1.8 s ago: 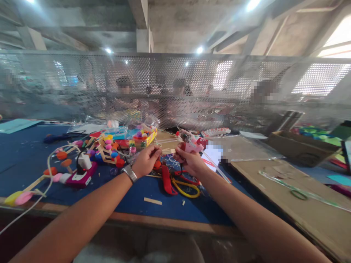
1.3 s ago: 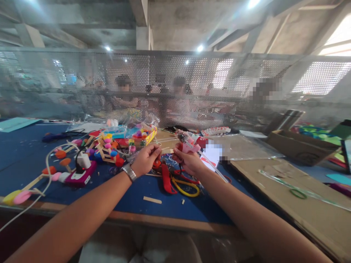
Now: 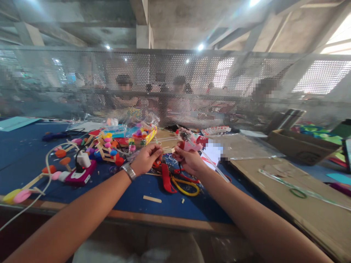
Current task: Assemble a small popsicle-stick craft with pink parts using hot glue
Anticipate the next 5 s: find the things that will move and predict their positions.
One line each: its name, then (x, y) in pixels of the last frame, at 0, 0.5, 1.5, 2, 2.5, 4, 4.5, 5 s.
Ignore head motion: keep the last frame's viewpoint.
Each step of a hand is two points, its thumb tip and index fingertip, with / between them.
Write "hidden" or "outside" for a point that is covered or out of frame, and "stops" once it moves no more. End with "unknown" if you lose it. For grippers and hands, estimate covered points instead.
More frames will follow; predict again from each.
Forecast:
pink hot glue gun: (189, 142) (189, 142) (188, 143) (187, 143) (179, 148) (184, 144) stops
small popsicle-stick frame: (167, 148) (167, 149) (152, 141) (153, 141) (152, 142) (161, 148) (155, 144) (157, 144)
left hand: (165, 150)/(161, 156) (166, 153)/(163, 156) (156, 142)/(155, 144) (154, 141)/(154, 146) (157, 142)/(157, 146) (162, 147)/(161, 150) (157, 141)/(156, 142) (159, 143)/(158, 143)
right hand: (175, 148)/(178, 146) (175, 147)/(179, 146) (172, 147)/(176, 149) (170, 150)/(175, 148) (167, 156)/(169, 157) (167, 151)/(172, 151) (169, 149)/(175, 148) (169, 149)/(174, 151)

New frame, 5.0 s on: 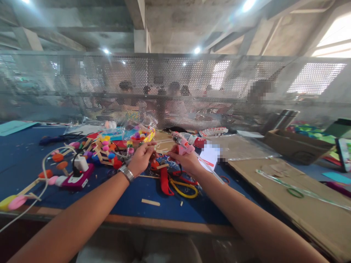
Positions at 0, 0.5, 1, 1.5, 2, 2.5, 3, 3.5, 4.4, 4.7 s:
small popsicle-stick frame: (155, 146) (159, 150) (161, 152) (160, 153) (161, 153) (162, 152) (163, 154) stops
left hand: (157, 145)/(156, 145) (163, 153)/(163, 156) (163, 153)/(161, 158) (161, 153)/(160, 158) (160, 152)/(159, 158) (161, 153)/(161, 159) (162, 158)/(160, 164) (161, 158)/(159, 164) (164, 158)/(161, 164) (164, 158)/(161, 163)

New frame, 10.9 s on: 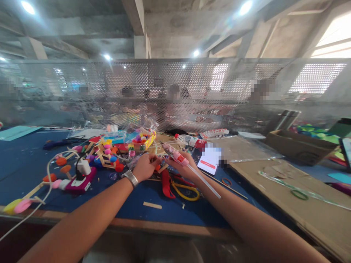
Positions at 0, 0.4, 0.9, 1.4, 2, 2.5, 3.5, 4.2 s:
pink hot glue gun: (175, 154) (177, 154) (175, 155) (178, 152) (179, 151) (180, 152) (182, 150) (185, 148)
left hand: (166, 158)/(158, 166) (165, 154)/(159, 161) (161, 151)/(156, 157) (160, 151)/(156, 156) (169, 157)/(161, 162) (168, 157)/(161, 160) (170, 162)/(164, 164) (161, 154)/(160, 156)
right hand: (166, 160)/(175, 165) (166, 160)/(173, 164) (165, 160)/(174, 165) (168, 155)/(173, 161) (169, 153)/(174, 160) (168, 155)/(173, 160) (170, 153)/(175, 159) (174, 149)/(177, 156)

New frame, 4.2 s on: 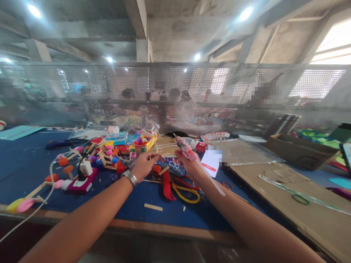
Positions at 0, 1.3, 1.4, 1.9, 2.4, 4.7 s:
pink hot glue gun: (186, 150) (184, 151) (183, 151) (182, 153) (182, 153) (183, 158)
small popsicle-stick frame: (156, 153) (159, 152) (159, 153) (162, 159) (158, 154) (156, 150)
left hand: (162, 155)/(161, 157) (159, 153)/(154, 149) (160, 154)/(155, 150) (169, 165)/(159, 157) (168, 164)/(158, 155) (161, 153)/(151, 152)
right hand: (175, 150)/(178, 158) (173, 152)/(176, 158) (173, 153)/(176, 158) (172, 155)/(170, 160) (170, 156)/(168, 161) (171, 168)/(174, 167)

